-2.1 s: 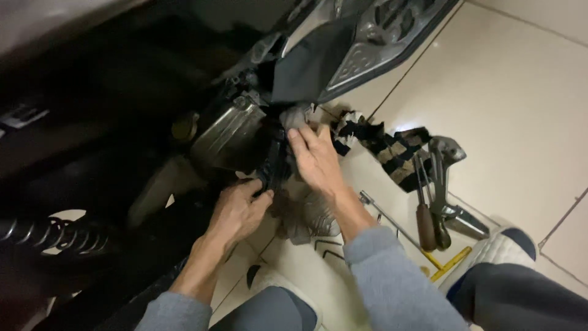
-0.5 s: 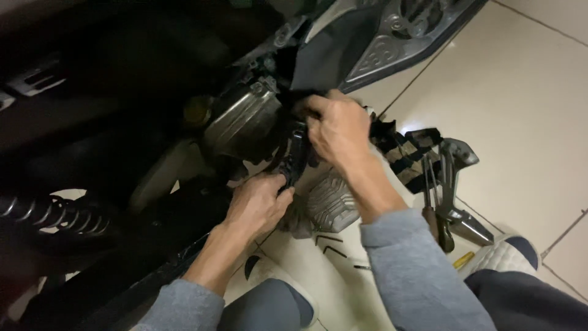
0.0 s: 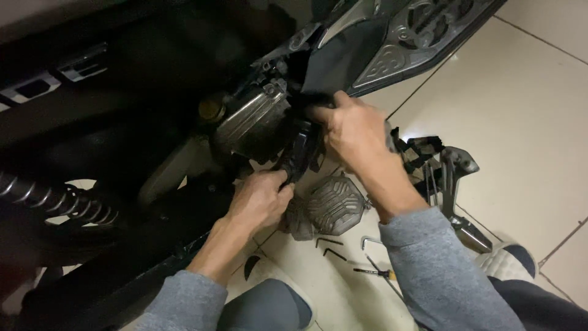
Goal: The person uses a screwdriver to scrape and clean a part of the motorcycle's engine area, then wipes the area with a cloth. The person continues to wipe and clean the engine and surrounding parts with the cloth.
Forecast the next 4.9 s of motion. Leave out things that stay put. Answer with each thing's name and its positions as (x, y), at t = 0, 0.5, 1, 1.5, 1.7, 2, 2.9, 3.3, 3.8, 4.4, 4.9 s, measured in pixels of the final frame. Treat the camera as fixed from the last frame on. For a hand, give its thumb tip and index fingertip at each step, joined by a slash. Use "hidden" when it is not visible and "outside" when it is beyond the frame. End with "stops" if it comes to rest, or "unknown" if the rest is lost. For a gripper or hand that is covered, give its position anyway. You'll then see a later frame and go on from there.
grey cloth rag: (317, 109) (337, 119) (320, 108) (322, 109) (325, 110) (325, 151) (329, 150) (318, 113) (349, 171) (385, 197) (377, 210)
black plastic engine cover: (301, 150) (301, 150) (290, 156) (290, 153) (292, 153) (289, 152) (291, 147) (291, 151) (300, 147) (306, 147) (306, 147)
left hand: (292, 186)/(284, 188) (292, 186)/(282, 188) (286, 184)/(277, 193) (282, 180)/(273, 188) (281, 178)/(271, 187) (280, 177)/(267, 187) (278, 177)/(266, 189) (280, 173)/(266, 181) (292, 183)/(274, 175) (383, 188)/(382, 187) (379, 194)/(361, 191)
right hand: (329, 130)/(323, 123) (339, 139)/(334, 128) (320, 119)/(315, 109) (321, 122)/(323, 110) (324, 126)/(322, 118) (319, 114)/(316, 111) (341, 120)/(342, 114) (319, 117)/(314, 109) (346, 179)/(344, 142) (393, 229)/(384, 172) (395, 211)/(392, 211)

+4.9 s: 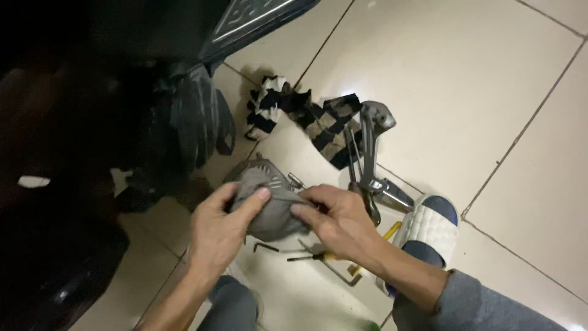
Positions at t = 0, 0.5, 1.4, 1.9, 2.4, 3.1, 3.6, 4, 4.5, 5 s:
grey cloth rag: (273, 207) (275, 209) (252, 206) (251, 206) (252, 205) (253, 189) (248, 158) (234, 148) (220, 143) (175, 117)
yellow-handled screwdriver: (320, 257) (320, 257) (320, 257) (320, 257) (321, 255) (298, 206) (276, 157) (244, 130) (223, 110) (208, 107)
left hand: (267, 189)/(254, 185) (264, 207)/(268, 189) (236, 200)/(239, 193) (232, 195)/(234, 188) (241, 197)/(241, 190) (247, 192)/(251, 176) (240, 154)/(243, 142) (215, 124)/(227, 115) (200, 113)/(214, 98) (150, 139)/(119, 124)
right hand: (293, 206)/(292, 203) (303, 211)/(305, 206) (370, 251)/(374, 253) (352, 260)/(351, 252) (344, 272)/(334, 250) (312, 224)/(301, 213) (281, 176)/(279, 158) (251, 147)/(244, 119) (240, 127)/(212, 108) (233, 126)/(207, 96)

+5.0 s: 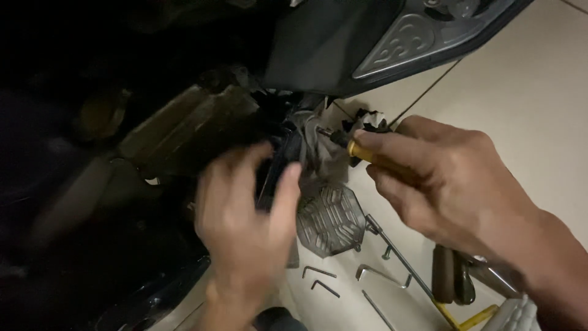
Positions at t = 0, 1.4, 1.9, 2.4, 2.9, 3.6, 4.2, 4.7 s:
grey cloth rag: (320, 152) (323, 156) (335, 158) (342, 158) (348, 148) (362, 163) (363, 184) (354, 142)
yellow-handled screwdriver: (358, 148) (379, 158) (382, 177) (389, 205) (385, 190) hidden hidden hidden
black plastic engine cover: (283, 161) (281, 147) (289, 155) (294, 159) (291, 164) stops
left hand: (295, 172)/(270, 151) (289, 156)/(268, 123) (299, 142)/(306, 127) (307, 145)/(316, 134) (355, 197)/(362, 183) (363, 217)/(368, 194) (351, 182)/(353, 169) (330, 207)/(294, 172)
right hand: (383, 175)/(362, 137) (399, 164)/(378, 156) (403, 193)/(381, 164) (403, 222)/(382, 201) (389, 200)/(385, 150) (381, 206)/(363, 189) (375, 216)/(367, 160) (369, 171)/(370, 139)

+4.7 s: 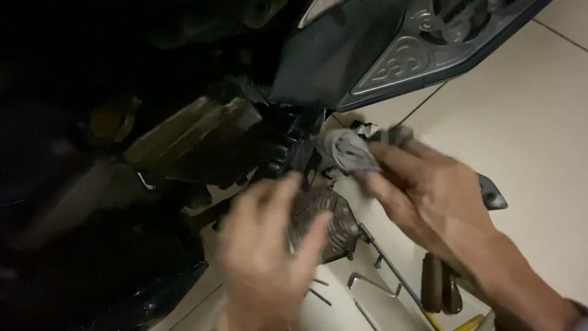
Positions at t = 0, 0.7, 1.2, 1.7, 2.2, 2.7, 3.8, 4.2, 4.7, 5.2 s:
grey cloth rag: (351, 151) (330, 130) (332, 126) (332, 131) (339, 149) (337, 126) (331, 125) (335, 140) (340, 137) (344, 138)
black plastic engine cover: (289, 152) (283, 169) (285, 171) (285, 169) stops
left hand: (327, 213)/(294, 178) (287, 198)/(280, 187) (284, 199)/(275, 187) (286, 196)/(281, 192) (284, 199)/(276, 181) (286, 198)/(280, 184) (286, 197)/(278, 176) stops
right hand: (365, 179)/(366, 148) (351, 145)/(347, 126) (353, 133)/(362, 118) (371, 115)/(349, 114) (353, 127)/(355, 153) (359, 137)/(363, 143) (357, 133)/(361, 114) (353, 144)/(371, 157) (357, 148)/(367, 150) (363, 143)/(370, 139)

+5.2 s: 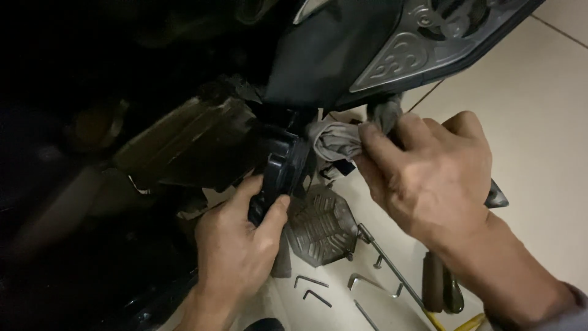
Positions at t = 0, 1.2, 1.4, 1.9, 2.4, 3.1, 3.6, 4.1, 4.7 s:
grey cloth rag: (340, 140) (338, 138) (333, 137) (338, 136) (335, 132) (336, 137) (339, 137) (337, 134) (329, 131)
left hand: (282, 199)/(273, 179) (267, 199)/(253, 169) (270, 197)/(257, 166) (271, 198)/(254, 171) (273, 199)/(253, 169) (270, 200)/(253, 170) (275, 199)/(259, 167) (275, 200)/(257, 171) (289, 205)/(268, 174)
right hand: (360, 144)/(367, 140) (358, 145)/(366, 166) (348, 141)/(362, 153) (352, 138)/(355, 138) (352, 124)/(373, 132) (358, 130)/(366, 140) (363, 137)/(366, 160) (368, 145)/(351, 147) (355, 141)/(354, 129)

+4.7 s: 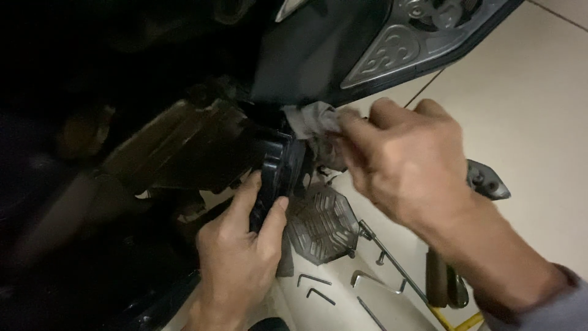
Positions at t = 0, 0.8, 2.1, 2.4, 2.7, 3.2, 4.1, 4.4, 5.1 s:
grey cloth rag: (317, 129) (306, 129) (350, 159) (348, 145) (344, 146) (337, 141) (344, 142) (344, 144) (338, 139)
left hand: (280, 204)/(259, 174) (278, 202)/(260, 174) (269, 200)/(250, 174) (256, 198)/(241, 174) (254, 198)/(234, 171) (253, 197)/(234, 167) (254, 195)/(235, 169) (255, 196)/(233, 170) (258, 195)/(239, 168)
right hand: (344, 137)/(342, 126) (329, 143)/(333, 139) (379, 169)/(381, 184) (373, 155)/(371, 148) (356, 151)/(360, 143) (359, 150)/(353, 136) (369, 142)/(358, 146) (364, 138)/(355, 146) (360, 145)/(353, 153)

